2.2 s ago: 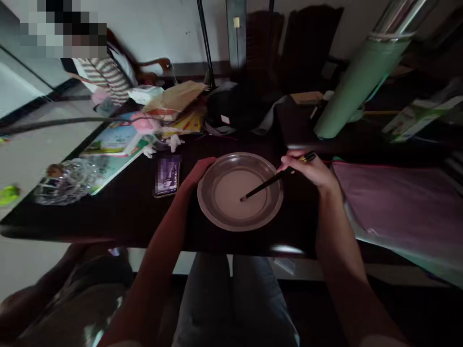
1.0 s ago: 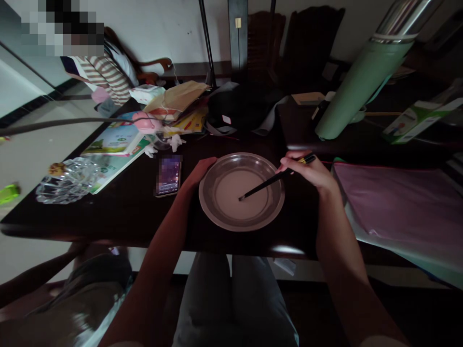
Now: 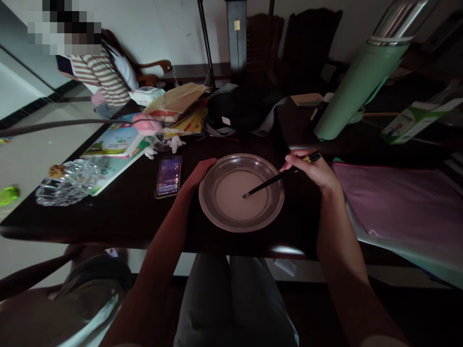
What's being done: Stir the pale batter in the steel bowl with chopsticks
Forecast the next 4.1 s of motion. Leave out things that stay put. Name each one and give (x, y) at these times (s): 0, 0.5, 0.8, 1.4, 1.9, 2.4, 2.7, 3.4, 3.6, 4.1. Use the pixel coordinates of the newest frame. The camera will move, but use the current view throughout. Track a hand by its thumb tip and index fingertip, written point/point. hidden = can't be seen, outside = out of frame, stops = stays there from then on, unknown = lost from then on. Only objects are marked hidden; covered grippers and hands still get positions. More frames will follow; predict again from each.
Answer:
black chopsticks with gold bands: (282, 175) (279, 175) (267, 174) (272, 172) (268, 175) (263, 179) (279, 178) (264, 183) (274, 172) (267, 176)
left hand: (216, 161)/(218, 170) (216, 161)/(218, 170) (216, 160)/(216, 169) (216, 159)/(219, 169) (218, 158)/(224, 155) (218, 158)/(223, 154) (217, 158)/(225, 157) (219, 158)/(226, 156) (218, 157)/(223, 153) (219, 158)/(227, 158)
right hand: (282, 157)/(285, 170) (280, 158)/(279, 171) (269, 163)/(269, 172) (273, 160)/(272, 170) (270, 160)/(270, 171) (267, 164)/(266, 174) (279, 162)/(279, 172) (266, 170)/(267, 179) (276, 159)/(275, 169) (268, 163)/(267, 172)

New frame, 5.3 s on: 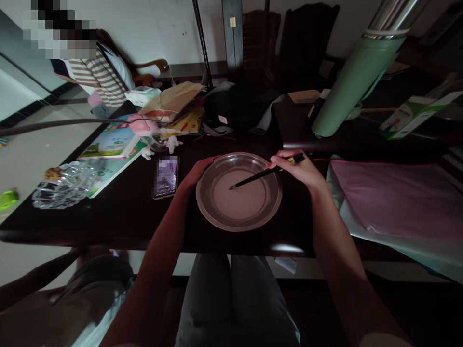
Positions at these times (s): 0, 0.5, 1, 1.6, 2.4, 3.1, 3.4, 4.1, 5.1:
black chopsticks with gold bands: (267, 173) (263, 174) (259, 178) (262, 176) (277, 176) (266, 179) (273, 170) (265, 180) (269, 181)
left hand: (216, 158)/(224, 156) (216, 158)/(225, 158) (215, 159)/(223, 160) (214, 159)/(223, 161) (215, 157)/(222, 163) (214, 158)/(222, 163) (215, 158)/(223, 163) (214, 159)/(222, 164) (214, 158)/(218, 168)
right hand: (269, 158)/(268, 169) (264, 160)/(263, 171) (261, 164)/(261, 173) (262, 163)/(263, 173) (276, 157)/(277, 170) (264, 163)/(266, 161) (273, 158)/(275, 141) (265, 165)/(265, 166) (269, 166)/(267, 168)

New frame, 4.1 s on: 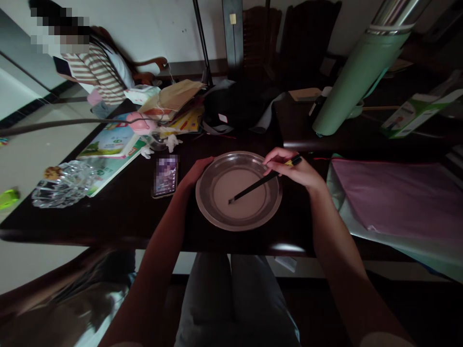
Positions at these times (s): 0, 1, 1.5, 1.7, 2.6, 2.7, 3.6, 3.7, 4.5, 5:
black chopsticks with gold bands: (265, 179) (269, 180) (274, 179) (259, 178) (269, 180) (259, 179) (274, 177) (264, 182) (273, 169) (271, 168)
left hand: (214, 158)/(222, 163) (214, 157)/(218, 167) (215, 157)/(221, 153) (215, 157)/(223, 159) (213, 158)/(219, 168) (213, 158)/(218, 169) (214, 158)/(214, 169) stops
right hand: (266, 164)/(265, 165) (269, 165)/(267, 167) (273, 165)/(272, 164) (262, 166)/(261, 165) (269, 165)/(269, 166) (262, 167)/(261, 167) (273, 164)/(272, 163) (264, 168)/(264, 169) (275, 157)/(275, 157) (273, 157)/(272, 155)

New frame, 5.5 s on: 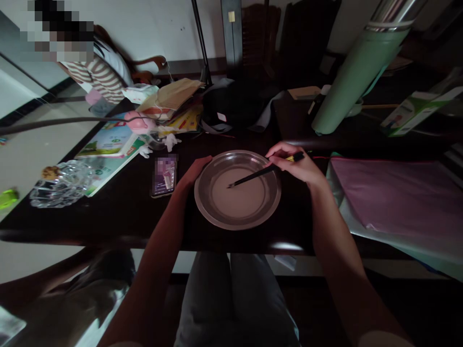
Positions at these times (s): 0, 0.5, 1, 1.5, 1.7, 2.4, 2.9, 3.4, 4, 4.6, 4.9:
black chopsticks with gold bands: (266, 171) (267, 171) (264, 171) (261, 173) (277, 171) (273, 177) (273, 174) (274, 172) (276, 173) (272, 174) (265, 169)
right hand: (268, 159)/(268, 158) (268, 159)/(267, 158) (265, 161)/(265, 161) (262, 162)/(262, 163) (278, 156)/(276, 156) (272, 163)/(272, 163) (274, 160)/(274, 161) (274, 157)/(274, 158) (276, 157)/(275, 158) (271, 158)/(270, 158) (267, 158)/(266, 158)

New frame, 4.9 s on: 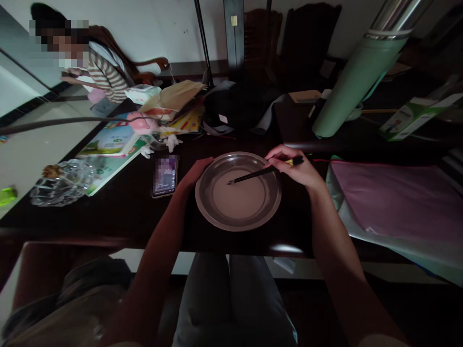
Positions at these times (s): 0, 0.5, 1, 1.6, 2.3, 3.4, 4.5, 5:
black chopsticks with gold bands: (265, 171) (264, 171) (263, 172) (271, 170) (266, 179) (264, 181) (262, 183) (268, 182)
right hand: (267, 160)/(267, 161) (266, 161)/(267, 161) (266, 161)/(265, 162) (273, 159)/(271, 159) (266, 167)/(267, 168) (265, 169)/(264, 169) (263, 169)/(263, 170) (268, 168)/(267, 168)

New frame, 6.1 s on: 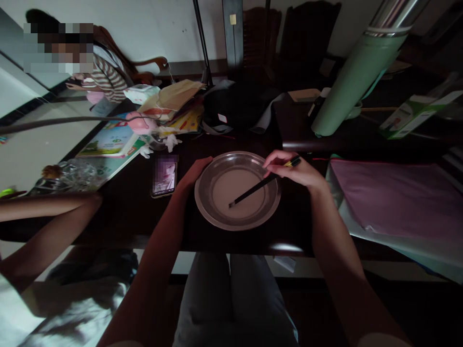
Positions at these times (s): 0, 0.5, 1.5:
black chopsticks with gold bands: (265, 182) (272, 178) (276, 174)
right hand: (266, 168)/(264, 168) (271, 164)/(270, 165) (276, 159)/(274, 160)

